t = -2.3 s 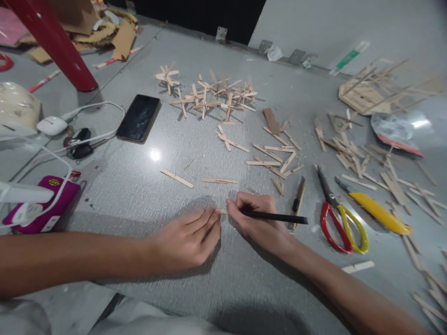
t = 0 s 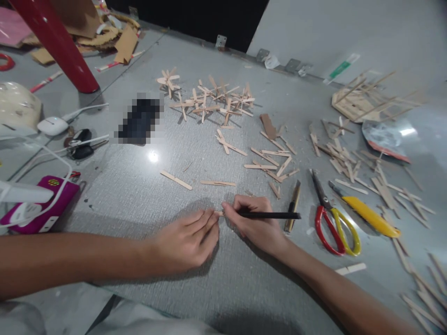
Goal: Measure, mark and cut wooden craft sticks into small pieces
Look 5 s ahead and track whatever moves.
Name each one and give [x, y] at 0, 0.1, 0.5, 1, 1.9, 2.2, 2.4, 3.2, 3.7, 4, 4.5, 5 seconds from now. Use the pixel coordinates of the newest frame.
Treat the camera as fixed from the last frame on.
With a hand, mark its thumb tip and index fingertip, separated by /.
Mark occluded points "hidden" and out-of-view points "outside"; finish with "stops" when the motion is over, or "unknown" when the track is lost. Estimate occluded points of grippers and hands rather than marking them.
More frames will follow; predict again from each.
black pen: [267, 215] [267, 215] [267, 217] [279, 207] [272, 218] [234, 196] [233, 196] [229, 208] [229, 208] [221, 190] stops
slim gold utility knife: [293, 207] [293, 207] [293, 207] [293, 207] [293, 207] [293, 207] [293, 207] [293, 207] [293, 201] [275, 209] [266, 228] [264, 229]
wooden craft stick: [220, 213] [220, 213] [221, 214] [224, 213] [223, 219] [220, 224] [220, 225] [217, 212] [222, 237] [213, 217] [222, 221] [222, 216]
left hand: [212, 239]/[218, 224] [213, 240]/[218, 224] [213, 239]/[217, 224] [213, 241]/[217, 223] [207, 218]/[213, 218] [202, 217]/[212, 217] [203, 217]/[209, 225] [203, 212]/[210, 205] [212, 224]/[209, 235] [212, 220]/[210, 225] [212, 214]/[217, 216] [202, 220]/[214, 220]
right hand: [222, 202]/[243, 222] [222, 203]/[243, 222] [224, 204]/[246, 220] [232, 193]/[247, 216] [230, 197]/[232, 200] [236, 191]/[240, 174] [238, 191]/[243, 173] [248, 189]/[239, 167] [296, 207]/[289, 212] [273, 212]/[267, 211] [259, 227]/[244, 209] [252, 225]/[242, 211]

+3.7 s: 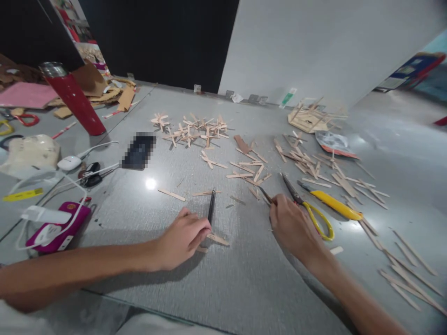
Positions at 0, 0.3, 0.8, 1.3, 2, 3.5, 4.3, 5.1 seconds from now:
black pen: [211, 208] [209, 198] stops
slim gold utility knife: [271, 202] [255, 209] [250, 225] [249, 227] [249, 238] [254, 241] [251, 237] [251, 237]
wooden craft stick: [215, 238] [206, 223] [214, 225] [213, 221] [219, 228] stops
left hand: [205, 228]/[205, 239] [205, 225]/[205, 230] [204, 220]/[209, 222] [197, 226]/[208, 226] [214, 251]/[219, 240] [208, 245]/[215, 236] stops
right hand: [275, 206]/[271, 212] [255, 212]/[251, 213] [245, 227]/[231, 212] [240, 226]/[231, 216] [242, 236]/[227, 226] [252, 239]/[231, 227] [248, 235]/[229, 224] [247, 235]/[228, 224]

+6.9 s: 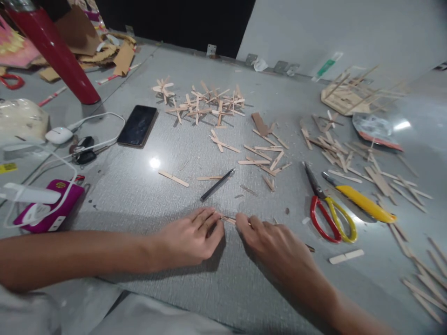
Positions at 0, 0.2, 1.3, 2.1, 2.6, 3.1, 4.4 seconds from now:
slim gold utility knife: [269, 234] [270, 235] [270, 238] [264, 229] [268, 220] [292, 233] [274, 237]
wooden craft stick: [226, 219] [227, 220] [226, 224] [224, 218] [223, 220] [224, 216] [228, 229]
left hand: [210, 234]/[220, 222] [210, 236]/[220, 221] [220, 257]/[223, 215] [212, 240]/[216, 209] [210, 240]/[217, 218] [211, 238]/[214, 214] [216, 252]/[229, 230]
right hand: [257, 229]/[245, 232] [258, 230]/[245, 231] [256, 230]/[247, 234] [266, 229]/[251, 226] [268, 222]/[247, 210] [264, 226]/[263, 226] [235, 214]/[238, 227]

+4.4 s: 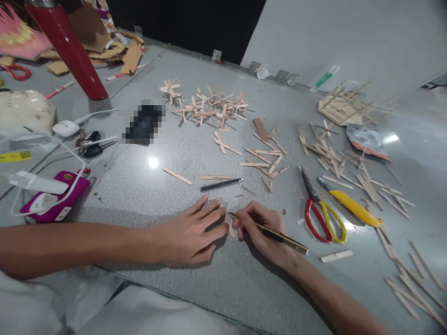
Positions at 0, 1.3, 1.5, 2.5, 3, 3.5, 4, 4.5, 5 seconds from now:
slim gold utility knife: [272, 234] [267, 234] [265, 233] [268, 242] [263, 251] [242, 237] [253, 226] stops
wooden craft stick: [229, 226] [228, 222] [229, 222] [228, 220] [224, 216] [224, 207] stops
left hand: [216, 247]/[229, 227] [221, 233]/[225, 204] [222, 235]/[226, 206] [219, 236]/[224, 205] [215, 217]/[221, 204] [207, 219]/[209, 216] [210, 207]/[207, 217] [214, 207]/[202, 218] [210, 208]/[203, 216]
right hand: [236, 212]/[238, 225] [230, 215]/[242, 233] [230, 210]/[238, 223] [233, 213]/[239, 234] [229, 231]/[227, 233] [240, 230]/[221, 223] [252, 228]/[236, 212] [244, 227]/[233, 213] [248, 225]/[237, 221]

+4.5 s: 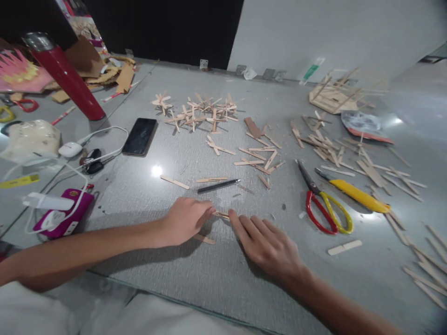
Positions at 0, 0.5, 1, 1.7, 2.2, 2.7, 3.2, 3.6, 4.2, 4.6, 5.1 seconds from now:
slim gold utility knife: [250, 224] [251, 223] [247, 227] [247, 235] [247, 226] [255, 220] [246, 227] [244, 227] [253, 226] [250, 207] [251, 210]
wooden craft stick: [221, 214] [221, 211] [221, 211] [221, 208] [221, 205] [221, 200] [216, 217] [214, 217] [217, 215] [219, 207] [217, 200]
left hand: [212, 209]/[202, 221] [210, 210]/[203, 219] [211, 210]/[203, 222] [212, 214]/[214, 212] [210, 214]/[210, 217] [213, 203]/[209, 214] [204, 215]/[194, 225] [208, 215]/[194, 226] [211, 214]/[199, 224] [211, 206]/[201, 219] [213, 200]/[207, 211]
right hand: [242, 226]/[231, 213] [248, 223]/[237, 221] [247, 221]/[236, 225] [233, 223]/[232, 235] [235, 220]/[235, 235] [245, 219]/[235, 216] [242, 222]/[227, 218] [239, 223]/[224, 218] [245, 225]/[236, 229] [236, 207]/[233, 214] [241, 203]/[234, 207]

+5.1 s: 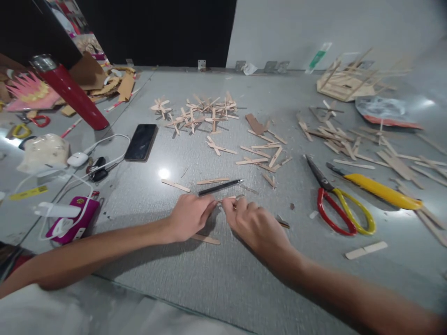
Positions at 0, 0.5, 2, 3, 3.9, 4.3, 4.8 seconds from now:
slim gold utility knife: [256, 212] [257, 216] [252, 213] [233, 203] [236, 199] [231, 212] [239, 216]
wooden craft stick: [219, 203] [221, 204] [218, 200] [205, 179] [203, 184] [212, 189] [217, 200]
left hand: [215, 203]/[209, 214] [216, 203]/[210, 214] [209, 201]/[205, 220] [193, 190]/[196, 199] [194, 188]/[196, 204] [200, 198]/[200, 208] [204, 206]/[204, 216]
right hand: [244, 205]/[237, 209] [246, 204]/[239, 210] [241, 207]/[237, 212] [226, 206]/[223, 216] [255, 202]/[243, 209] [220, 213]/[235, 229] [223, 205]/[237, 221]

